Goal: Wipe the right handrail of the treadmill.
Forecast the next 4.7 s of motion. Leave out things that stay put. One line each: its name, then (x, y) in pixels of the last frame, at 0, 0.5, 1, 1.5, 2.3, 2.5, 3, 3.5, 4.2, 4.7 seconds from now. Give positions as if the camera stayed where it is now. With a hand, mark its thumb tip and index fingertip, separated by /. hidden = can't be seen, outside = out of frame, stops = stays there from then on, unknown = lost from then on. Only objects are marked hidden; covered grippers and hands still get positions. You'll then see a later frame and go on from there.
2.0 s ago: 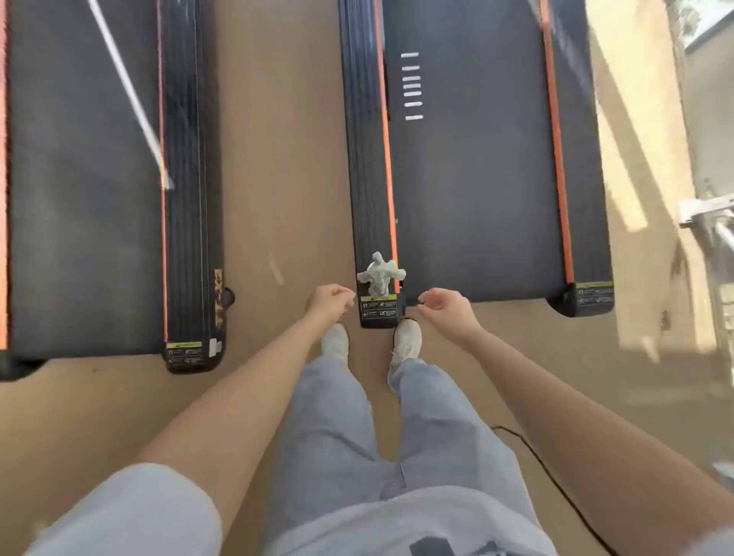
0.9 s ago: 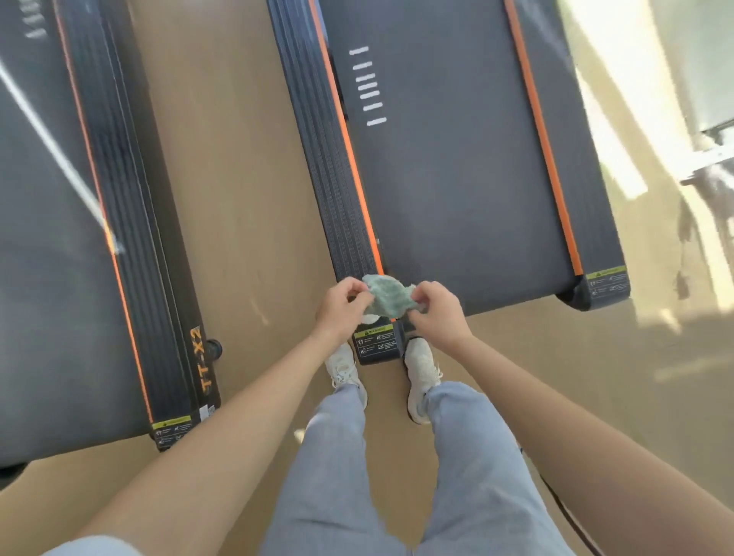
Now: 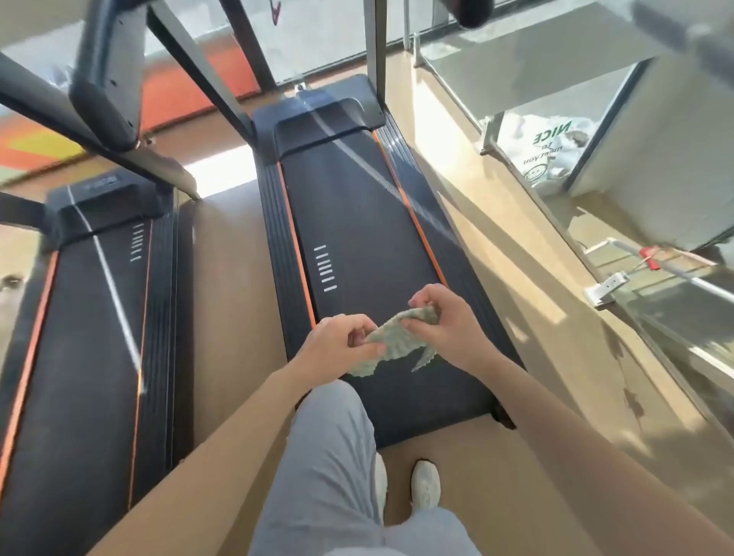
green striped rag: (396, 338) (375, 191) outside outside outside outside outside outside outside outside
left hand: (386, 346)/(378, 343) (335, 172)/(342, 170) outside outside outside outside outside outside outside outside
right hand: (408, 322)/(424, 320) (407, 168)/(405, 165) outside outside outside outside outside outside outside outside

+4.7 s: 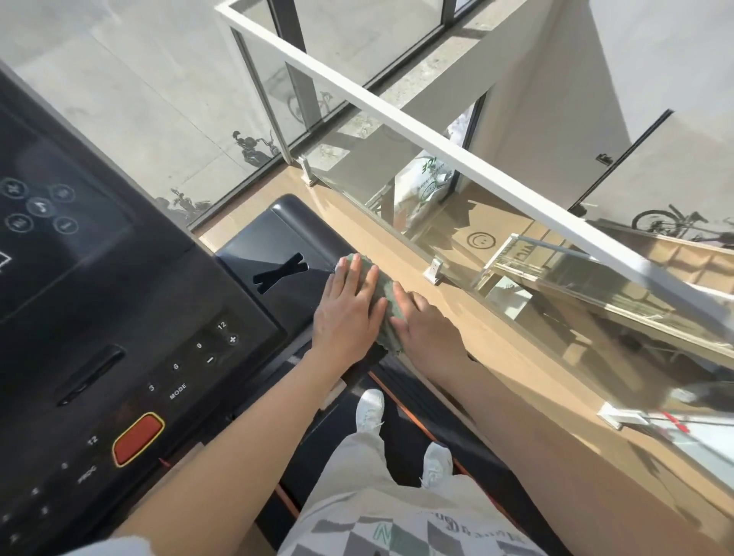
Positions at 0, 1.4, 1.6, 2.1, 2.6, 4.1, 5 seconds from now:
green striped rag: (378, 292) (296, 266) (307, 283) (345, 272) (414, 333) outside (646, 538)
left hand: (381, 295)/(370, 265) (286, 305)/(273, 271) (307, 329)/(291, 292) (344, 309)/(338, 269) (409, 364)/(413, 325) outside/(654, 515) (651, 510)/(640, 515)
right hand: (394, 314)/(397, 279) (297, 317)/(296, 280) (317, 328)/(318, 292) (365, 296)/(384, 267) (429, 362)/(452, 328) outside (683, 541)/(651, 515)

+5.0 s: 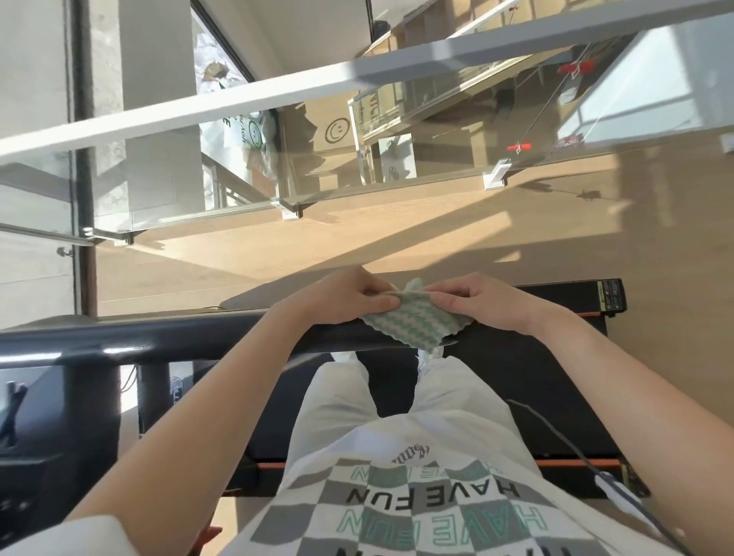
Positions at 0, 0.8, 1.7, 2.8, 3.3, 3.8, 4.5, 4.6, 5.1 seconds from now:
green striped rag: (414, 318) (293, 253) (217, 304) (175, 308) (300, 301) (426, 296) (459, 329) (449, 335) (367, 346)
left hand: (398, 298)/(405, 303) (268, 275)/(284, 272) (211, 308)/(195, 315) (146, 307)/(169, 301) (272, 302)/(296, 292) (403, 297)/(418, 288) (430, 347)/(432, 350) (408, 352)/(412, 358) (360, 361)/(356, 361)
right hand: (430, 297)/(414, 294) (317, 269)/(309, 273) (241, 306)/(228, 308) (204, 308)/(183, 310) (336, 299)/(304, 297) (462, 293)/(438, 292) (464, 335)/(478, 313) (458, 344)/(470, 323) (404, 355)/(400, 342)

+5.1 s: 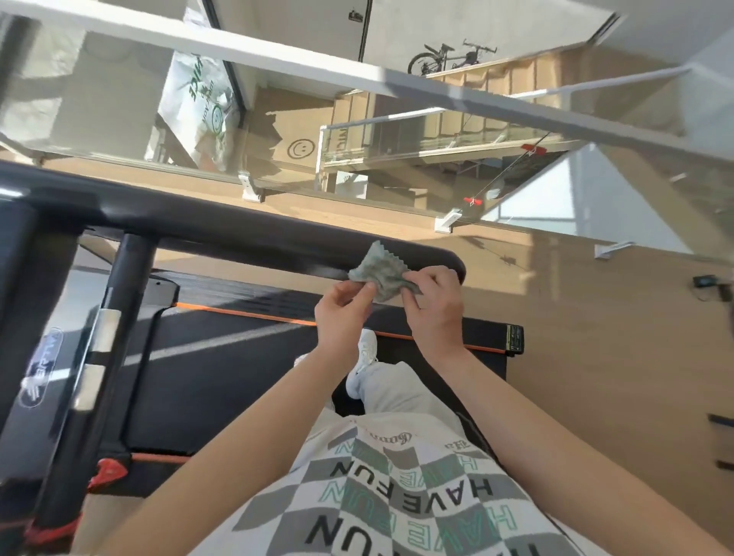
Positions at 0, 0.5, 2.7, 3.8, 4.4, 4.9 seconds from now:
green striped rag: (381, 273) (399, 281) (267, 267) (264, 271) (242, 261) (261, 260)
left hand: (372, 283)/(365, 286) (384, 284)/(383, 281) (258, 267)/(256, 259) (248, 259)/(259, 258) (244, 246)/(245, 249) (279, 244)/(258, 251)
right hand: (410, 288)/(412, 274) (421, 291)/(428, 289) (275, 264)/(278, 270) (295, 262)/(283, 214) (314, 268)/(289, 215) (373, 278)/(371, 226)

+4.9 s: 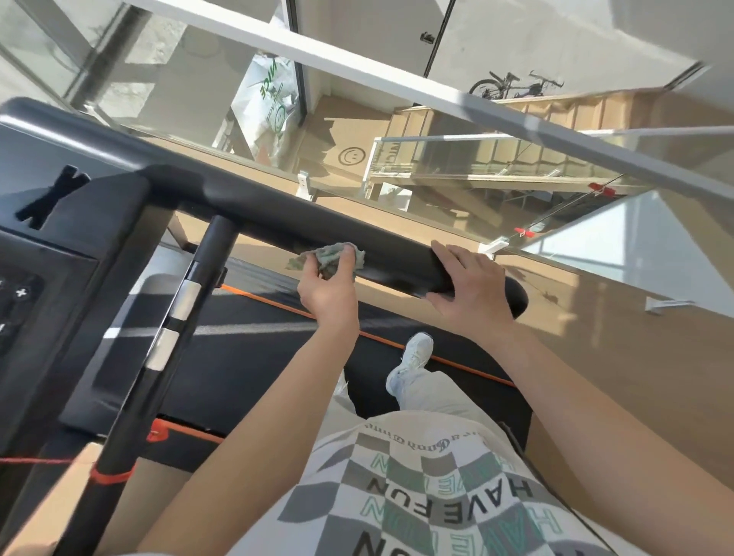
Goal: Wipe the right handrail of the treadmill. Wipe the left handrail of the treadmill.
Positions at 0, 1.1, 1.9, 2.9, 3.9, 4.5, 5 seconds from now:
green striped rag: (329, 259) (358, 298) (251, 328) (204, 262) (130, 425) outside (88, 533)
left hand: (350, 247)/(326, 250) (338, 280)/(350, 284) (260, 334)/(237, 347) (221, 300)/(181, 271) (139, 444)/(94, 429) outside (102, 555)/outside
right hand: (431, 293)/(439, 243) (421, 305)/(425, 276) (269, 286)/(277, 283) (229, 282)/(194, 258) (156, 419)/(113, 407) (119, 533)/outside (130, 520)/(75, 517)

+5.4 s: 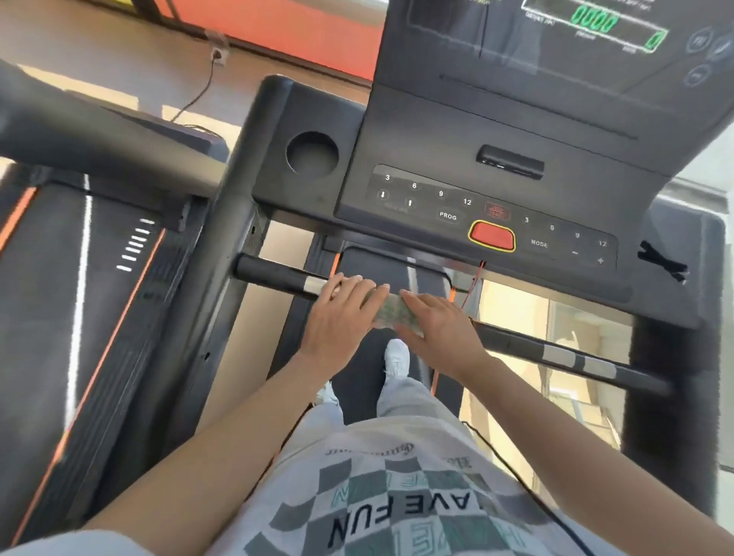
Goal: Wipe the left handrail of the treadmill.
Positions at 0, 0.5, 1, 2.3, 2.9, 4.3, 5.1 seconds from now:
green striped rag: (391, 311) (301, 290) (289, 280) (335, 300) (301, 262) (310, 113) (289, 146)
left hand: (370, 314)/(379, 284) (295, 319)/(279, 289) (272, 279)/(286, 277) (317, 297)/(306, 305) (271, 251)/(268, 230) (316, 144)/(316, 109) (251, 231)/(219, 190)
right hand: (397, 325)/(404, 295) (337, 298)/(323, 278) (316, 289)/(294, 268) (357, 292)/(362, 291) (323, 231)/(315, 223) (323, 155)/(330, 115) (257, 187)/(274, 143)

